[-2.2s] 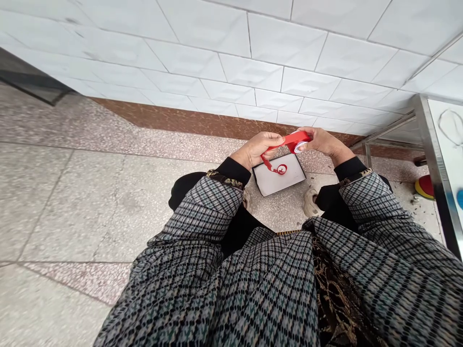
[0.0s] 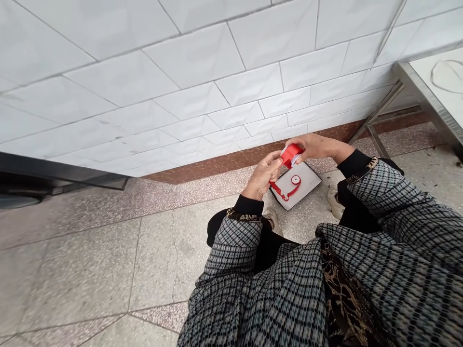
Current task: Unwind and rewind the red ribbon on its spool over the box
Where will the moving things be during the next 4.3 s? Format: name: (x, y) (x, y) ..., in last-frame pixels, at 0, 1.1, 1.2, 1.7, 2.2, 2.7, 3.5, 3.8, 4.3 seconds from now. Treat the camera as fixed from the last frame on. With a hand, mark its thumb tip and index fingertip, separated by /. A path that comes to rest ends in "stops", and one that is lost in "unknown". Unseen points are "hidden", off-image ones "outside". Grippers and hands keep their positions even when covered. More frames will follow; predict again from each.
red ribbon spool with white core: (292, 156) (291, 145) (290, 145) (285, 143) (287, 156) (296, 155) (291, 147) (290, 147) (295, 172)
left hand: (287, 157)/(281, 159) (286, 149)/(280, 164) (286, 149)/(281, 163) (282, 148)/(277, 145) (284, 161)/(280, 158) (284, 158)/(275, 164) (285, 153)/(280, 163) (286, 152)/(279, 160) (293, 173)/(288, 174)
right hand: (296, 162)/(286, 154) (292, 152)/(284, 143) (292, 151)/(284, 143) (289, 144)/(286, 144) (289, 162)/(281, 151) (297, 162)/(291, 153) (291, 150)/(285, 143) (294, 150)/(286, 143) (302, 174)/(291, 165)

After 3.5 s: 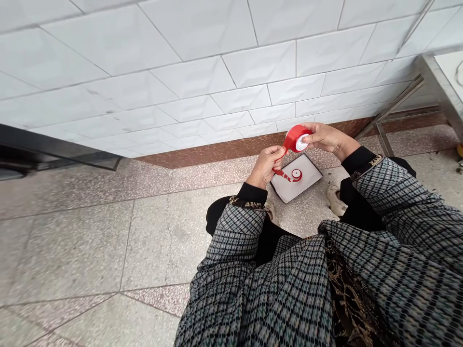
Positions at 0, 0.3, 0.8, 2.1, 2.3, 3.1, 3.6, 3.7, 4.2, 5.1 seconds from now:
red ribbon spool with white core: (299, 139) (298, 138) (302, 165) (349, 189) (350, 193) (342, 193) (332, 182) (328, 183) (321, 188) (333, 188)
left hand: (292, 145)/(286, 155) (294, 144)/(285, 152) (300, 166)/(294, 167) (336, 215)/(302, 216) (338, 215)/(303, 213) (338, 200)/(320, 212) (325, 191)/(314, 191) (320, 187)/(313, 193) (314, 188)/(295, 202) (323, 196)/(303, 202)
right hand: (299, 143)/(292, 135) (303, 142)/(294, 134) (310, 167)/(297, 158) (342, 191)/(339, 178) (350, 201)/(334, 181) (359, 207)/(331, 179) (333, 185)/(324, 171) (329, 184)/(320, 172) (328, 198)/(311, 183) (329, 194)/(323, 178)

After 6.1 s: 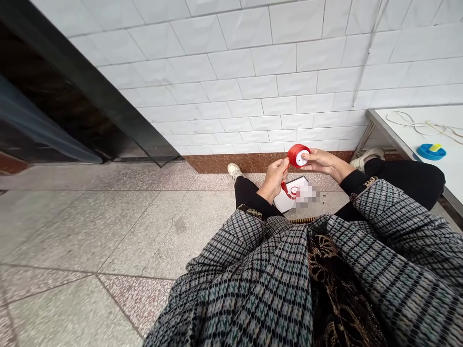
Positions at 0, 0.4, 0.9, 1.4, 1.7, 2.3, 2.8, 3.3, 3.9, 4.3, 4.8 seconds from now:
red ribbon spool with white core: (300, 156) (296, 155) (294, 157) (292, 158) (288, 163) (298, 163) (301, 157) (302, 154) (301, 152) (301, 150) (297, 162)
left hand: (294, 151)/(285, 165) (291, 147)/(284, 162) (286, 148)/(277, 163) (289, 155)/(278, 165) (286, 160)/(274, 165) (289, 160)/(276, 166) (293, 156)/(281, 166) (296, 151)/(286, 165) (294, 151)/(294, 146) (294, 151)/(296, 149) (291, 159)/(289, 159)
right hand: (296, 157)/(297, 153) (292, 154)/(295, 152) (291, 155)/(291, 152) (289, 156)/(289, 154) (289, 166)/(284, 159) (299, 171)/(296, 162) (301, 164)/(296, 153) (303, 158)/(296, 149) (303, 154)/(298, 148) (303, 153)/(297, 147) (296, 169)/(290, 157)

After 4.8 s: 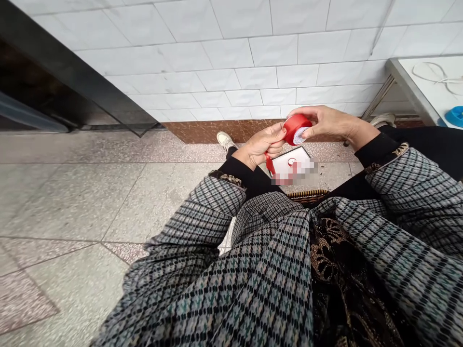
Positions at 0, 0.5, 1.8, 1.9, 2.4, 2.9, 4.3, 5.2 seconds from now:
red ribbon spool with white core: (297, 129) (305, 125) (302, 124) (301, 125) (298, 140) (304, 136) (302, 123) (295, 135)
left hand: (290, 125)/(287, 126) (288, 122)/(281, 127) (293, 122)/(291, 120) (292, 122)/(291, 121) (292, 139)/(290, 135) (285, 132)/(277, 133) (285, 120)/(278, 133) (289, 136)/(280, 135)
right hand: (297, 138)/(290, 122) (303, 136)/(303, 125) (304, 125)/(296, 117) (302, 126)/(295, 118) (300, 151)/(291, 138) (305, 145)/(303, 135) (306, 127)/(295, 118) (294, 144)/(285, 131)

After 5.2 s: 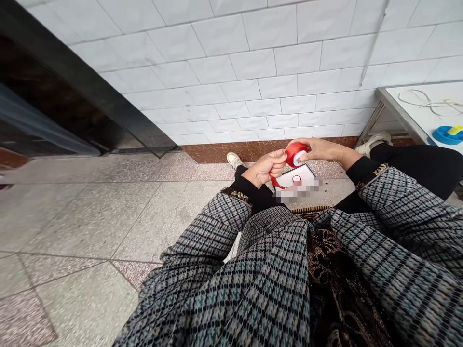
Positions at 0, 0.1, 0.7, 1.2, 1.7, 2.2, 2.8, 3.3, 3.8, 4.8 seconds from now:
red ribbon spool with white core: (297, 154) (299, 156) (304, 149) (306, 144) (302, 143) (299, 159) (304, 146) (302, 145) (301, 142) (300, 158)
left hand: (292, 155)/(283, 154) (294, 158)/(285, 156) (289, 148)/(278, 153) (295, 147)/(288, 156) (297, 146)/(294, 146) (294, 156)/(283, 158) (289, 150)/(286, 156) (291, 146)/(285, 156) (292, 149)/(288, 157) (292, 161)/(287, 158)
right hand: (296, 162)/(288, 151) (297, 165)/(289, 153) (302, 155)/(298, 144) (305, 148)/(300, 139) (303, 144)/(295, 144) (301, 165)/(292, 153) (303, 151)/(298, 144) (302, 149)/(297, 142) (302, 144)/(299, 142) (300, 163)/(292, 150)

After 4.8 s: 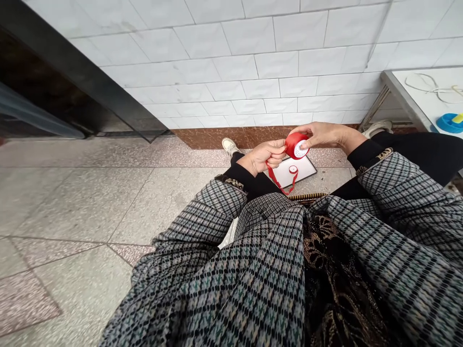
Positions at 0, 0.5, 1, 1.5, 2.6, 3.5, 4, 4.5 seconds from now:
red ribbon spool with white core: (297, 146) (302, 135) (300, 134) (296, 132) (293, 147) (298, 137) (299, 132) (296, 131)
left hand: (289, 149)/(284, 146) (285, 139)/(276, 146) (291, 137)/(283, 144) (288, 129)/(283, 136) (290, 146)/(281, 145) (283, 138)/(275, 142) (286, 137)/(280, 142) (289, 133)/(282, 138)
right hand: (297, 150)/(289, 137) (300, 143)/(296, 131) (302, 139)/(293, 129) (297, 132)/(292, 129) (294, 155)/(284, 141) (299, 146)/(294, 133) (299, 141)/(294, 129) (295, 136)/(293, 131)

